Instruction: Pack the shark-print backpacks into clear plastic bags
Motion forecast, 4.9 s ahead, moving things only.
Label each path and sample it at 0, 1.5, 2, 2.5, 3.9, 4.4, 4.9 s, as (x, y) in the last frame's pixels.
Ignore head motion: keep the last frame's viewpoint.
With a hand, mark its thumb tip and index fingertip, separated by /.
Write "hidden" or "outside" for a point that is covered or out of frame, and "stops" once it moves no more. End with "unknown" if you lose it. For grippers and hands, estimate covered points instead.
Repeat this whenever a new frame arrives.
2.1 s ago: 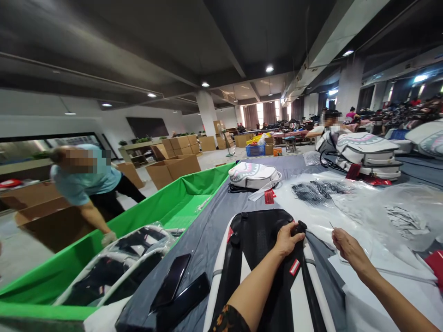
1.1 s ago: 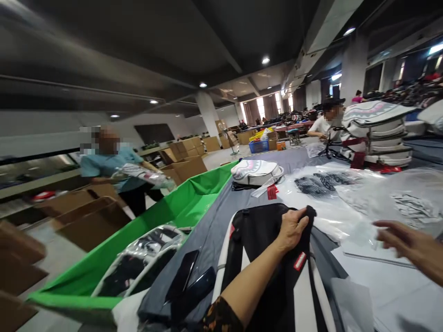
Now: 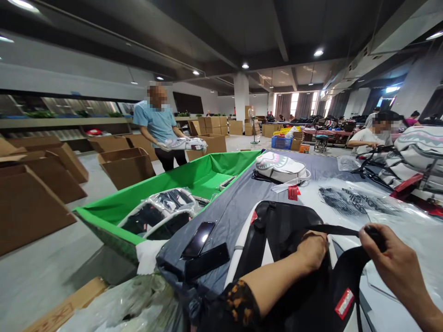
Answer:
black and white backpack: (291, 267) (275, 281) (269, 279) (274, 279) (281, 283) (284, 270) (287, 277)
left hand: (330, 244)/(330, 237) (268, 215)/(269, 207) (265, 216)/(265, 208) (266, 215)/(265, 208) (284, 234)/(278, 216) (289, 235)/(281, 218) (288, 229)/(284, 215)
right hand: (359, 232)/(363, 236) (296, 213)/(291, 209) (295, 218)/(289, 211) (295, 217)/(291, 211) (287, 224)/(288, 222) (301, 214)/(296, 210) (304, 219)/(299, 211)

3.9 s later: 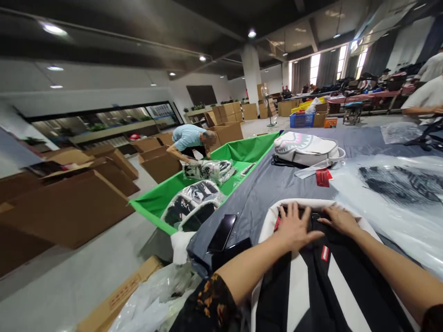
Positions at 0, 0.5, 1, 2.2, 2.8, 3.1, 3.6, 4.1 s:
black and white backpack: (315, 277) (317, 262) (321, 270) (324, 263) (323, 265) (319, 279) (310, 246) (310, 246)
clear plastic bag: hidden hidden (398, 207) (398, 207) (398, 207) (398, 207) (412, 201) (380, 187)
left hand: (318, 229)/(307, 207) (324, 230)/(312, 209) (322, 222)/(314, 204) (332, 284)/(330, 267) (326, 289)/(320, 253) (331, 283)/(313, 246) (330, 271)/(326, 240) (316, 247)/(324, 239)
right hand: (318, 214)/(319, 212) (336, 203)/(329, 198) (340, 208)/(332, 199) (323, 272)/(314, 265) (323, 315)/(314, 310) (328, 254)/(322, 237) (364, 193)/(361, 193) (342, 187)/(346, 193)

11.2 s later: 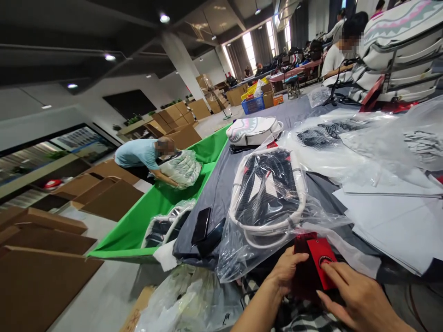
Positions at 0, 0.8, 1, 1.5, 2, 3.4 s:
translucent white paper sheet: (350, 252) (350, 252) (350, 252) (349, 250) (351, 261) (363, 277)
right hand: (324, 287)/(321, 265) (326, 275)/(318, 256) (322, 274)/(320, 248) (322, 263)/(322, 248) (342, 279)/(326, 264) unknown

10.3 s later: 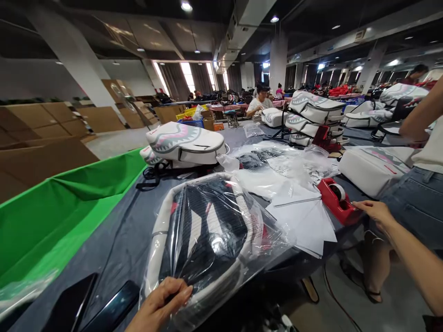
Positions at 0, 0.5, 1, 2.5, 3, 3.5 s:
left hand: (190, 284)/(177, 308) (192, 282)/(175, 308) (189, 287)/(181, 305) (161, 294)/(161, 300) stops
right hand: (352, 200)/(355, 207) (360, 213)/(370, 223) unknown

